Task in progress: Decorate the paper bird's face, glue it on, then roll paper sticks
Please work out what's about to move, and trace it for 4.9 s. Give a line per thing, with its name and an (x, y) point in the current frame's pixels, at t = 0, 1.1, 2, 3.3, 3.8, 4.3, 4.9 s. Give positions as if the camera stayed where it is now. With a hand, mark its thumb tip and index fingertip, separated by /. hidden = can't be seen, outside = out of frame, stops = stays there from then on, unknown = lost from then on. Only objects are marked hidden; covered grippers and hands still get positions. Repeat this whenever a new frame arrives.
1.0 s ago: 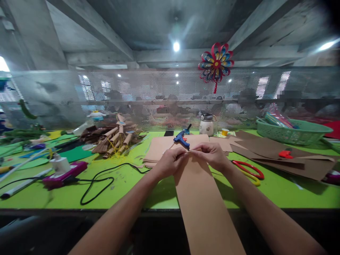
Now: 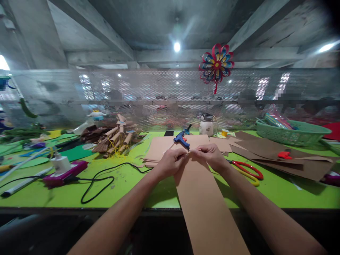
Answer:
left hand: (187, 156)/(186, 162) (187, 154)/(186, 161) (188, 155)/(184, 161) (184, 150)/(182, 160) (187, 157)/(182, 167) stops

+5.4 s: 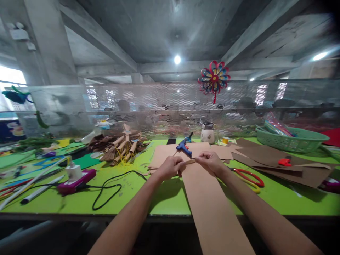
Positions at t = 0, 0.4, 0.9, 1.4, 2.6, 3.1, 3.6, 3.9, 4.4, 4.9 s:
long tan paper strip: (211, 208) (211, 210) (210, 211) (208, 214) (200, 211) (204, 210) (200, 204) (201, 204) (201, 215) (205, 218)
left hand: (187, 164)/(184, 170) (185, 162)/(183, 170) (184, 159)/(182, 166) (183, 158)/(181, 166) (192, 167)/(196, 166) (187, 160)/(189, 168) (186, 162)/(182, 171) (185, 168)/(187, 171) (185, 169)/(188, 171) (190, 166)/(186, 174)
right hand: (197, 158)/(198, 161) (197, 159)/(197, 161) (199, 157)/(199, 160) (200, 156)/(201, 162) (196, 165)/(193, 164) (193, 169)/(194, 172) (197, 161)/(197, 163) (194, 166)/(195, 167) (199, 169)/(192, 166) (199, 167)/(192, 166)

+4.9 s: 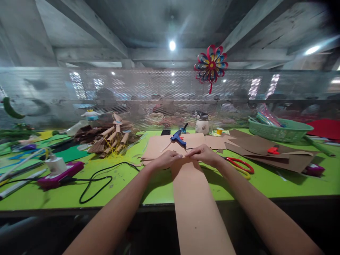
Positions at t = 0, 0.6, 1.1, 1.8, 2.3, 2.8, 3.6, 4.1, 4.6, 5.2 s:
long tan paper strip: (198, 205) (198, 205) (197, 202) (194, 199) (194, 199) (189, 199) (192, 199) (198, 199) (195, 200) (196, 201)
left hand: (184, 156)/(179, 164) (186, 157)/(185, 163) (186, 155)/(186, 158) (183, 155)/(187, 155) (183, 155)/(186, 155) (182, 155)/(185, 156) (182, 155)/(180, 160) (183, 154)/(181, 160) (181, 156)/(182, 159) (182, 160)/(184, 161)
right hand: (193, 158)/(186, 157) (194, 156)/(187, 155) (189, 154)/(189, 159) (190, 153)/(187, 156) (189, 152)/(188, 155) (191, 151)/(188, 157) (189, 152)/(188, 154) (192, 150)/(191, 152) (189, 154)/(188, 156) (189, 161)/(188, 164)

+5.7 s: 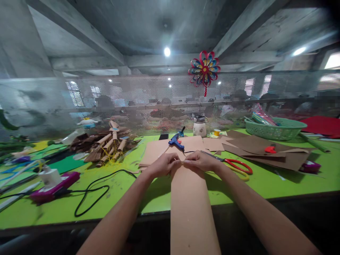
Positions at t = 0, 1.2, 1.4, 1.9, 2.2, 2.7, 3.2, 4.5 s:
long tan paper strip: (192, 208) (189, 203) (189, 202) (194, 199) (173, 201) (187, 203) (191, 206) (195, 205)
left hand: (181, 162)/(179, 165) (174, 152)/(172, 157) (174, 151)/(172, 156) (183, 160)/(184, 161) (187, 166)/(190, 170) (174, 148)/(182, 158) (181, 162)/(180, 167) (180, 163)/(181, 161)
right hand: (186, 163)/(190, 170) (194, 152)/(196, 156) (195, 150)/(196, 155) (193, 164)/(183, 157) (190, 159)/(188, 162) (186, 158)/(189, 164) (185, 162)/(185, 164) (189, 160)/(185, 158)

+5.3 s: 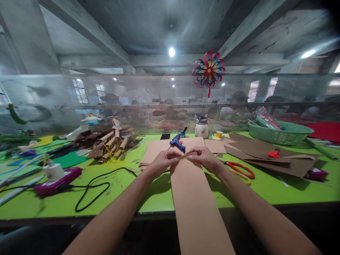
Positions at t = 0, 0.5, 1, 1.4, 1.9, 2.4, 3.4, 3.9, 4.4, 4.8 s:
long tan paper strip: (197, 206) (199, 207) (208, 211) (213, 211) (206, 210) (201, 207) (204, 207) (199, 209) (214, 208) (213, 208)
left hand: (181, 160)/(183, 158) (179, 159)/(182, 157) (182, 162)/(185, 167) (186, 163)/(186, 168) (185, 161)/(179, 168) (183, 161)/(182, 165) (183, 160)/(183, 165) (184, 161)/(183, 167) (181, 163)/(181, 167) (182, 162)/(180, 167)
right hand: (189, 158)/(186, 156) (190, 159)/(185, 156) (188, 162)/(184, 161) (188, 162)/(185, 160) (189, 157)/(191, 163) (189, 154)/(189, 161) (189, 155)/(187, 160) (187, 159)/(186, 162) (188, 156)/(188, 160) (188, 155)/(189, 159)

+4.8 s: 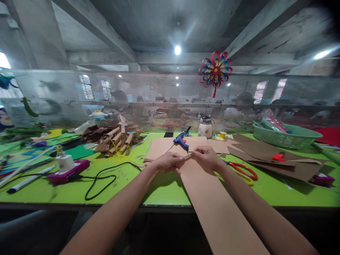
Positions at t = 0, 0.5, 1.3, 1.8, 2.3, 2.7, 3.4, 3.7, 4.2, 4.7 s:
long tan paper strip: (215, 205) (202, 205) (192, 203) (193, 201) (189, 200) (198, 203) (195, 204) (197, 204) (204, 203) (198, 200)
left hand: (187, 159)/(184, 164) (186, 160)/(183, 164) (181, 155)/(180, 157) (180, 152)/(178, 156) (178, 149)/(174, 155) (180, 160)/(178, 166) (184, 158)/(179, 162) (183, 159)/(180, 164) (184, 157)/(182, 163) (189, 164)/(195, 163)
right hand: (193, 152)/(193, 157) (192, 153)/(192, 158) (195, 152)/(192, 156) (196, 150)/(196, 156) (196, 150)/(198, 156) (192, 156)/(195, 162) (193, 155)/(197, 162) (194, 155)/(198, 160) (196, 152)/(195, 155) (194, 160)/(187, 160)

